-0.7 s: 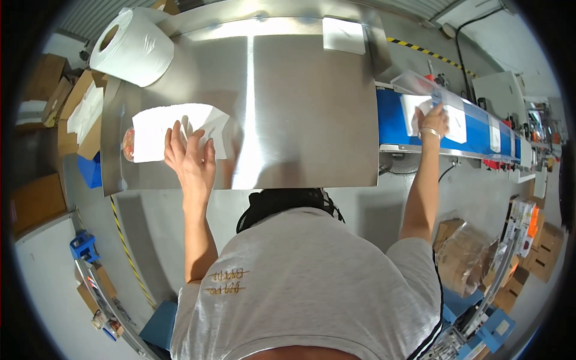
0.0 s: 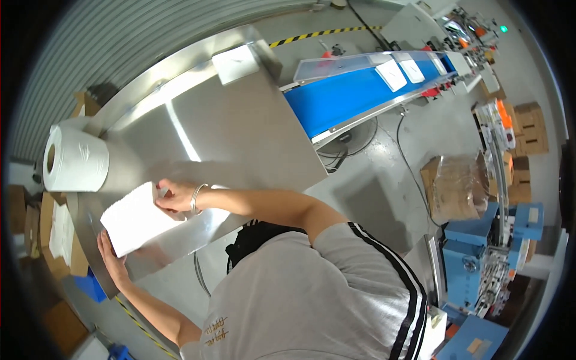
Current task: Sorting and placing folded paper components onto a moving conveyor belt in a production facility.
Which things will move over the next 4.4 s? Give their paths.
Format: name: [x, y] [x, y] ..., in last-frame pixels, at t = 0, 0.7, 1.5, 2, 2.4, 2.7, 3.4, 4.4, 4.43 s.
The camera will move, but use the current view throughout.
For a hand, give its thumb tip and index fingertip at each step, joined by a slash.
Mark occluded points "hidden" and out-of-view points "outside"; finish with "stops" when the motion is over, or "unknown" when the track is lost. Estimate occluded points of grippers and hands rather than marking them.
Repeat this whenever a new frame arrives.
stack of folded white paper: [140, 219] [213, 198] [218, 189] [221, 186] [216, 189] [215, 187] [214, 184] [208, 189] [207, 189]
round red patterned weight: [132, 237] [168, 222] stops
folded white paper packet: hidden hidden [289, 155] [315, 109] [441, 67] stops
folded white paper packet: hidden hidden hidden hidden [297, 148] [289, 151] [425, 69] stops
folded white paper packet: hidden hidden hidden hidden hidden hidden [272, 164] [386, 78] [386, 78]
left hand: [100, 237]/[102, 232] [173, 220]/[148, 222] [270, 193]/[264, 172] [256, 190]/[245, 173] [258, 193]/[255, 175] [257, 190]/[244, 174] [255, 190]/[248, 177] [230, 201]/[220, 187] [231, 201]/[222, 187]
right hand: [157, 202]/[161, 190] [250, 182]/[248, 171] [273, 160]/[260, 143] [311, 95]/[315, 97] [298, 129]/[288, 109] [276, 147]/[270, 141] [266, 165]/[252, 151] [295, 111]/[299, 109] [306, 101]/[309, 100]

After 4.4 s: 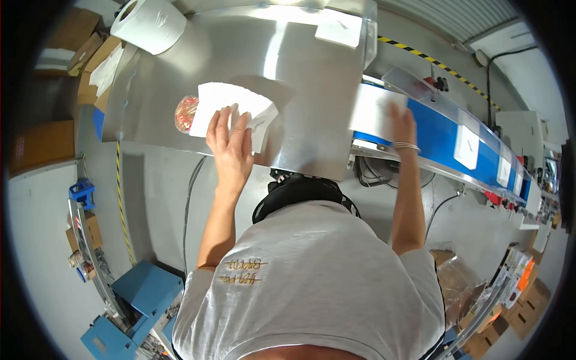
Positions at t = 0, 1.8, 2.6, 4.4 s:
stack of folded white paper: [232, 111] [227, 111] [225, 107] [219, 106]
folded white paper packet: [378, 112] [513, 174] hidden hidden
folded white paper packet: hidden [383, 109] [463, 144] hidden
folded white paper packet: hidden hidden [370, 113] [516, 178]
left hand: [245, 135]/[244, 118] [230, 129]/[231, 113] [223, 127]/[223, 109] [213, 124]/[209, 108]
right hand: [381, 106]/[386, 108] [393, 106]/[402, 107] [380, 105]/[384, 105] [395, 118]/[399, 106]

